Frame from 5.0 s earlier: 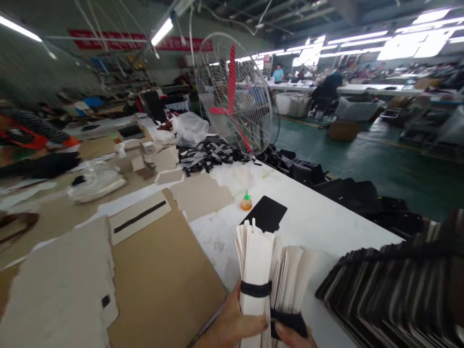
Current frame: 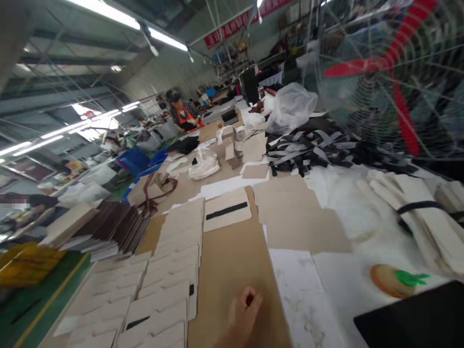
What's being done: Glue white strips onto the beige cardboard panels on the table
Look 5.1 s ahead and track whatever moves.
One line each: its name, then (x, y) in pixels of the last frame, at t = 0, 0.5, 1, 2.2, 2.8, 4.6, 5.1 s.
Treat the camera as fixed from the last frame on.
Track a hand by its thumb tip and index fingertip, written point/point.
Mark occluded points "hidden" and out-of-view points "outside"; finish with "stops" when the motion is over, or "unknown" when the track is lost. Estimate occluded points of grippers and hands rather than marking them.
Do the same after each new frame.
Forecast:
beige cardboard panel: (306, 231) (306, 231) (306, 231) hidden (260, 269) (218, 266) (218, 266)
beige cardboard panel: (289, 202) (289, 202) (289, 202) (289, 202) (289, 202) (283, 205) (234, 255)
left hand: (258, 293)/(252, 305) (239, 300)/(245, 298) (243, 303)/(250, 302) (248, 304)/(251, 303) (234, 310)/(240, 302) (232, 347)/(240, 337) (232, 345)/(239, 336)

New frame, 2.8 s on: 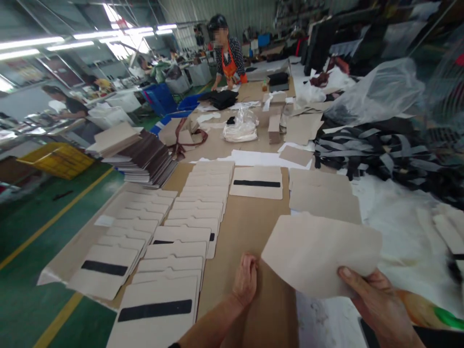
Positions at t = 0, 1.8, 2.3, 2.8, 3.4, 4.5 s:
beige cardboard panel: (321, 253) (249, 264) stops
beige cardboard panel: (325, 202) (339, 200) (265, 225) (263, 275) (265, 272) (263, 291)
left hand: (251, 266)/(257, 262) (241, 289)/(250, 286) (244, 288)/(251, 285) (231, 285)/(237, 274) (240, 256)/(235, 238) unknown
right hand: (341, 268)/(336, 252) (356, 205)/(357, 201) (293, 231)/(295, 225) (289, 280)/(289, 276) (289, 258)/(295, 247) (331, 192)/(353, 191)

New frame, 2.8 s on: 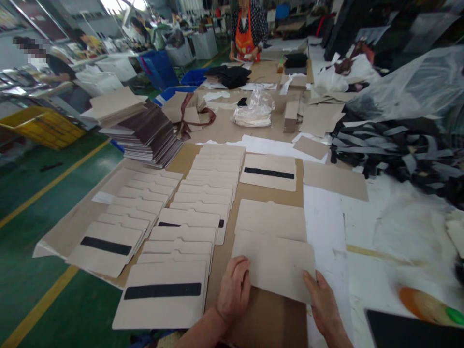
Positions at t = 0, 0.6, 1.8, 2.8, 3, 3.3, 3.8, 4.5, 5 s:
beige cardboard panel: (274, 265) (273, 262) (269, 279) stops
beige cardboard panel: (335, 180) (335, 180) (333, 177) (372, 296) outside outside outside (342, 264) (335, 220)
left hand: (245, 274)/(251, 263) (250, 245)/(245, 227) unknown
right hand: (304, 273)/(301, 268) (301, 251)/(306, 240) (345, 189)/(368, 189) unknown

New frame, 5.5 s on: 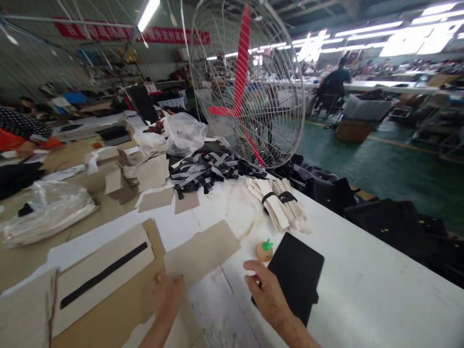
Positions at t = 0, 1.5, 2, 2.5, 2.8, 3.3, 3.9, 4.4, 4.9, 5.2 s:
black panel: (294, 276) (338, 333) (367, 309) stops
glue bottle with green nozzle: (264, 251) (264, 251) (266, 253) (253, 249) (242, 246) (236, 236) (232, 234) (232, 236) (228, 234) (233, 233)
left hand: (181, 273)/(169, 265) outside/(302, 322) outside/(273, 317) (213, 297)/(209, 269) (217, 298)/(210, 266) (220, 297)/(215, 263) (220, 299)/(218, 261) stops
right hand: (249, 275)/(243, 267) (340, 282)/(341, 275) (269, 267)/(273, 243) unknown

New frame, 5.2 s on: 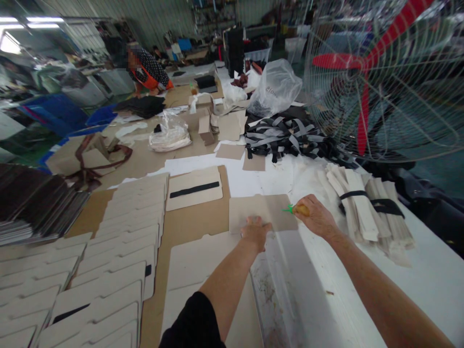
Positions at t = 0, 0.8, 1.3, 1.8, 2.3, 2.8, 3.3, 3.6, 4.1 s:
glue bottle with green nozzle: (301, 210) (320, 238) (290, 284) (268, 218) (261, 215) (261, 214) (273, 242) (282, 265) (272, 341)
left hand: (266, 254)/(271, 227) (265, 255)/(270, 230) outside (226, 245)/(234, 230) (229, 233)/(235, 231) (231, 232)/(235, 232) (231, 232)/(236, 228) (201, 279)/(207, 267) outside/(214, 341)
right hand: (296, 212)/(297, 211) (318, 235)/(328, 233) (280, 287)/(294, 275) (258, 222)/(266, 214) (253, 218)/(258, 211) (254, 218)/(257, 212) unknown

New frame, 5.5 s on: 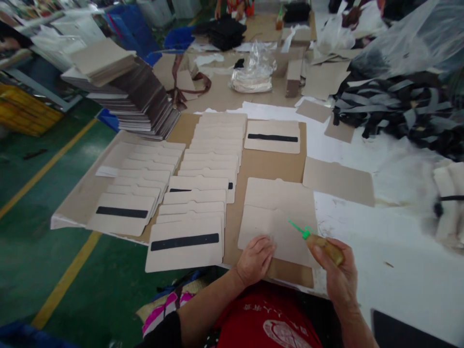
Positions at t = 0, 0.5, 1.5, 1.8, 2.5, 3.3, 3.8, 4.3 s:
glue bottle with green nozzle: (324, 248) (275, 243) (281, 236) (324, 228) (323, 210) (314, 211) (278, 202) (281, 201)
left hand: (268, 254)/(274, 246) (245, 241)/(250, 235) (243, 241)/(249, 237) (243, 224)/(251, 217) (243, 211)/(251, 206) stops
right hand: (316, 247)/(326, 242) (270, 244)/(273, 237) (276, 235)/(284, 229) (318, 227)/(330, 225) (315, 210)/(322, 205) (309, 206)/(316, 205) (272, 203)/(277, 198) (277, 202)/(280, 197)

